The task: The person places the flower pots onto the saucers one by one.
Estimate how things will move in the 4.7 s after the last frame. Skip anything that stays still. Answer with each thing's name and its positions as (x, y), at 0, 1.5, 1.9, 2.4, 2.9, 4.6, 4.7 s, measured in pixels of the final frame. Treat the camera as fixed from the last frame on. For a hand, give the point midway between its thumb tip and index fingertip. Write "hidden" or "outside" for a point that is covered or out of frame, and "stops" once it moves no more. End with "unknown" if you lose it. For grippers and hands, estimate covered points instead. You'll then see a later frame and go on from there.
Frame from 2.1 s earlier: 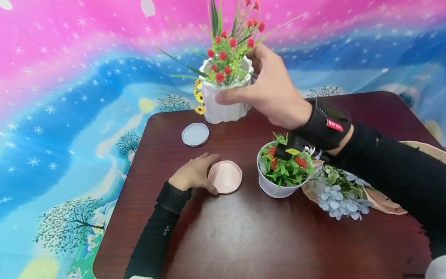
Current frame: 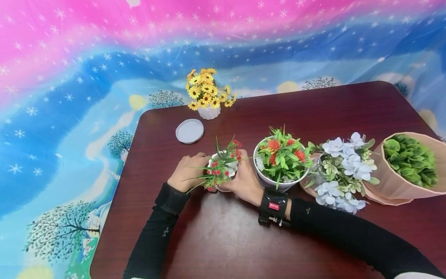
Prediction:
pale blue saucer: (190, 131) (194, 131) (194, 134) (195, 157) (198, 171) stops
left hand: (216, 171) (198, 130) (197, 131) (196, 160) (197, 175) unknown
right hand: (225, 168) (295, 217) (323, 207) (349, 208) (351, 210) (363, 214) (363, 214)

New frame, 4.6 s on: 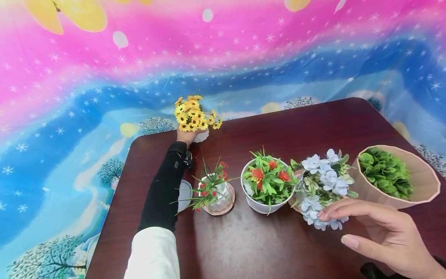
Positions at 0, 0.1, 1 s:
white pot with yellow flowers: hidden (197, 122) (183, 122)

